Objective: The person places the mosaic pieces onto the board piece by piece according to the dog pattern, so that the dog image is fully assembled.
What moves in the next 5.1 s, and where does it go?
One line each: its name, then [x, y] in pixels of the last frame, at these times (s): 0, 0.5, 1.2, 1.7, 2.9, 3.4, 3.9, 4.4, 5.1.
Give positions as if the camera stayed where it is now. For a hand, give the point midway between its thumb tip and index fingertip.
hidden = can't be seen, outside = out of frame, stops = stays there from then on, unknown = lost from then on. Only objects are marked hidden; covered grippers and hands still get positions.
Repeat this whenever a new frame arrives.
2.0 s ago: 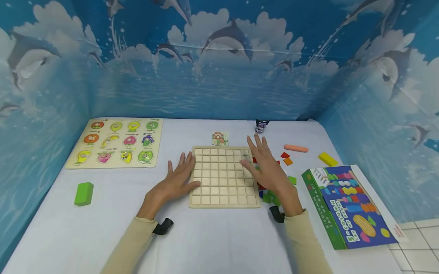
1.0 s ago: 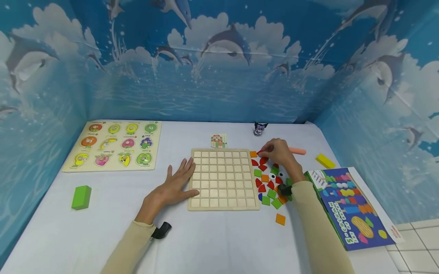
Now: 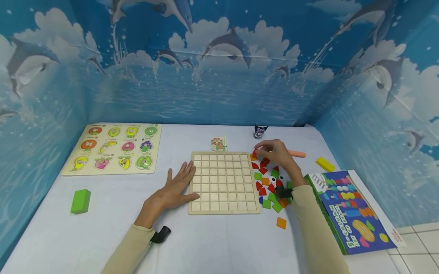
red quarter-circle tile: [255, 152] [226, 155] [207, 158] stops
right hand: [262, 150] [233, 154] [215, 155] [212, 155] [246, 154] [261, 157] [262, 158] [263, 158] [261, 154]

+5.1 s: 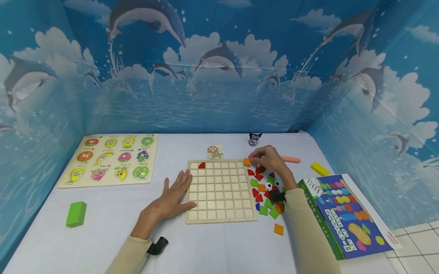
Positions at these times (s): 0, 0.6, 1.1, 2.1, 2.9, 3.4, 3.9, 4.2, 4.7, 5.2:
orange square tile: [247, 162] [229, 164] [213, 165] [209, 165] stops
right hand: [256, 159] [237, 160] [221, 162] [218, 163] [242, 163] [257, 172] [257, 174] [256, 174] [257, 175] [251, 169]

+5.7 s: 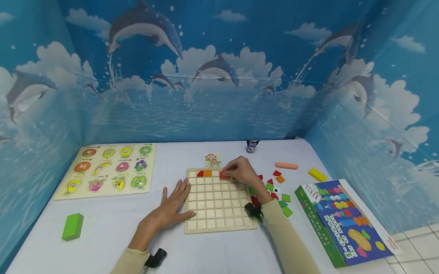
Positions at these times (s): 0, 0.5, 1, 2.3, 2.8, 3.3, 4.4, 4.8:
red quarter-circle tile: [261, 177] [261, 177] [261, 177] [260, 178] [257, 182] [256, 182] [235, 180] [218, 180]
right hand: [230, 173] [223, 171] [222, 172] [265, 176] [267, 180] [262, 181] [238, 182] [222, 183]

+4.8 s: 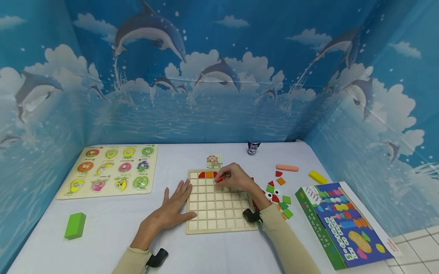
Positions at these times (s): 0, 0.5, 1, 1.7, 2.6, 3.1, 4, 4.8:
red quarter-circle tile: [219, 180] [206, 180] [201, 178] [196, 181] [195, 179] [194, 182] stops
right hand: [223, 184] [211, 183] [204, 182] [200, 181] [198, 178] [198, 180] stops

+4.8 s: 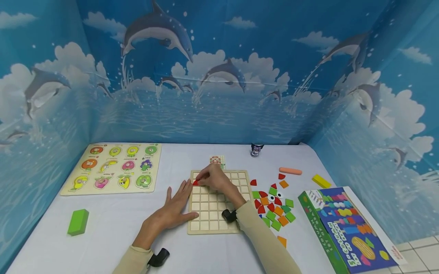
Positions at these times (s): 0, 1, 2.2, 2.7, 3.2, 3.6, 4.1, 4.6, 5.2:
white eye tile: [271, 198] [271, 198] [271, 198] [271, 197] [257, 190] [217, 185] [205, 182] stops
right hand: [204, 181] [258, 181] [276, 196] [276, 197] [263, 189] [225, 183] [212, 179] stops

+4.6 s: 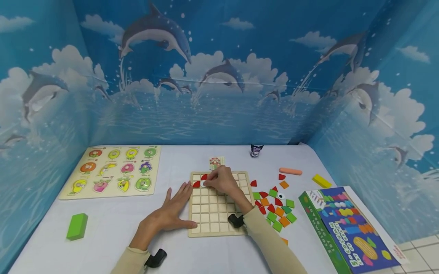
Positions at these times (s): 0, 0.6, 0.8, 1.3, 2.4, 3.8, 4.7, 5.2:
red triangle tile: [274, 189] [274, 189] [274, 189] hidden [275, 189] [270, 185] [228, 183] [213, 184]
right hand: [212, 183] [213, 183] [212, 184] [247, 182] [281, 188] [272, 188] [234, 182] [218, 181]

